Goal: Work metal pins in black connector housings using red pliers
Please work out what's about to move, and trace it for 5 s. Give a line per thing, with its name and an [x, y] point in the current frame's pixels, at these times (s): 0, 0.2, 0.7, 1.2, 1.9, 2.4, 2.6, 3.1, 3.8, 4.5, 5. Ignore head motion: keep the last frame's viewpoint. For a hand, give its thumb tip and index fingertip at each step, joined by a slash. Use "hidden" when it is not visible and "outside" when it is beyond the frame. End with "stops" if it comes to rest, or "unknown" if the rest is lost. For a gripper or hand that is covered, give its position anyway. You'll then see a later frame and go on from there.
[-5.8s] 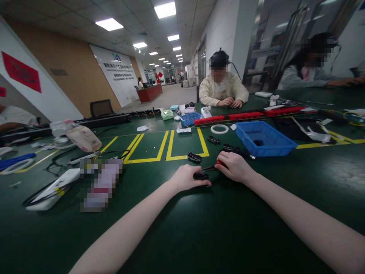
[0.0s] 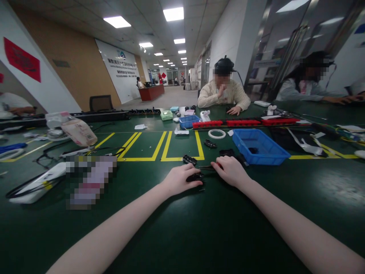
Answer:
red and black needle-nose pliers: [216, 167] [215, 166] [217, 169] [220, 169] [218, 173] [217, 177] [217, 177] [218, 178] [221, 174] [218, 179] [215, 181]
black connector housing: [194, 177] [196, 176] [194, 174] [192, 172] [191, 170] [194, 172] [195, 172] [193, 175] [192, 179] [188, 178] [187, 179]
left hand: [201, 183]/[201, 173] [201, 183]/[200, 170] [198, 179]/[196, 170] [194, 173]/[194, 174] [191, 173]/[191, 174] [195, 176]/[196, 175] [196, 175]/[198, 176] [197, 177]/[199, 178] [196, 188]/[200, 167] [192, 184]/[194, 174] [191, 184]/[194, 174]
right hand: [211, 166]/[216, 167] [211, 164]/[215, 167] [215, 175]/[218, 163] [223, 182]/[223, 164] [221, 185]/[223, 170] [221, 191]/[224, 173] [221, 191]/[224, 174] [221, 190]/[221, 171] [227, 185]/[224, 166] [225, 191]/[222, 172] [222, 193]/[219, 175]

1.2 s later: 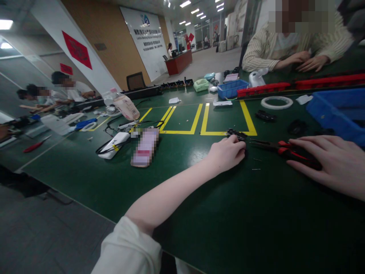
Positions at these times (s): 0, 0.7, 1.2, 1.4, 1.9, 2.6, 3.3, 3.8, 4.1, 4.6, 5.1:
red and black needle-nose pliers: [283, 148] [282, 152] [281, 158] [281, 157] [281, 159] [293, 154] [285, 160] [279, 162] stops
black connector housing: [242, 148] [241, 146] [245, 149] [246, 149] [245, 152] [243, 156] [236, 155] stops
left hand: [245, 150]/[243, 150] [241, 150]/[240, 151] [246, 153]/[247, 153] [248, 153]/[250, 154] [249, 155]/[252, 156] [249, 167]/[256, 143] [241, 161]/[243, 151] [241, 161]/[244, 151] [244, 161]/[242, 150] [245, 160]/[233, 154] [247, 161]/[231, 157]
right hand: [290, 165]/[288, 142] [288, 168]/[290, 150] [287, 175]/[293, 154] [287, 175]/[292, 155] [286, 174]/[288, 150] [304, 170]/[303, 144] [298, 176]/[294, 152] [291, 178]/[287, 156] [291, 177]/[288, 155] [289, 178]/[285, 158] [289, 180]/[285, 159]

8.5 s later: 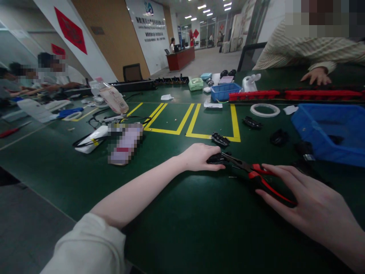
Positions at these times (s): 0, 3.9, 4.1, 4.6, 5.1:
red and black needle-nose pliers: [254, 171] [261, 167] [268, 166] [280, 167] [272, 180]
black connector housing: [217, 159] [218, 161] [218, 161] [218, 166] [216, 170]
left hand: [225, 169]/[215, 160] [211, 137]/[209, 140] [217, 150]/[219, 150] [226, 174]/[224, 164] [228, 178]/[219, 171]
right hand: [261, 192]/[264, 168] [265, 186]/[269, 161] [271, 184]/[276, 159] [284, 185]/[285, 160] [287, 203]/[280, 172]

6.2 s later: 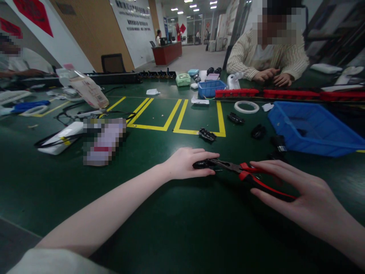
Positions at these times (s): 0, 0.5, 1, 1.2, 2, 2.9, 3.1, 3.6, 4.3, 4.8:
red and black needle-nose pliers: [244, 171] [243, 171] [242, 172] [241, 172] [240, 171] [257, 151] [263, 153] [253, 177] [245, 175] [228, 154]
black connector housing: [204, 164] [203, 163] [202, 163] [202, 162] [201, 160] [202, 160] [201, 157] [203, 161] [202, 162] [200, 155]
left hand: [213, 174]/[219, 156] [213, 173]/[218, 155] [213, 173]/[213, 161] [212, 173]/[213, 161] [210, 169]/[212, 158] [203, 166]/[216, 146] [206, 168]/[212, 139] [213, 180]/[209, 152] [215, 180]/[204, 159] [212, 171]/[211, 149]
right hand: [255, 191]/[250, 164] [253, 189]/[249, 165] [255, 191]/[251, 164] [254, 191]/[250, 165] [248, 186]/[243, 166] [261, 166]/[257, 148] [275, 157]/[255, 153] [259, 191]/[247, 167] [243, 175]/[240, 161] [226, 152]/[223, 149]

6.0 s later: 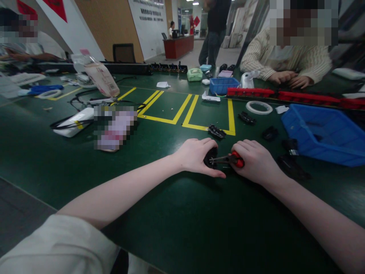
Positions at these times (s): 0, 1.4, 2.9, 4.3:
left hand: [225, 179]/[216, 152] [226, 170]/[219, 151] [224, 167]/[221, 153] [224, 174]/[226, 142]
right hand: [234, 157]/[234, 158] [234, 158]/[236, 159] [235, 157]/[230, 137] [234, 159]/[228, 147]

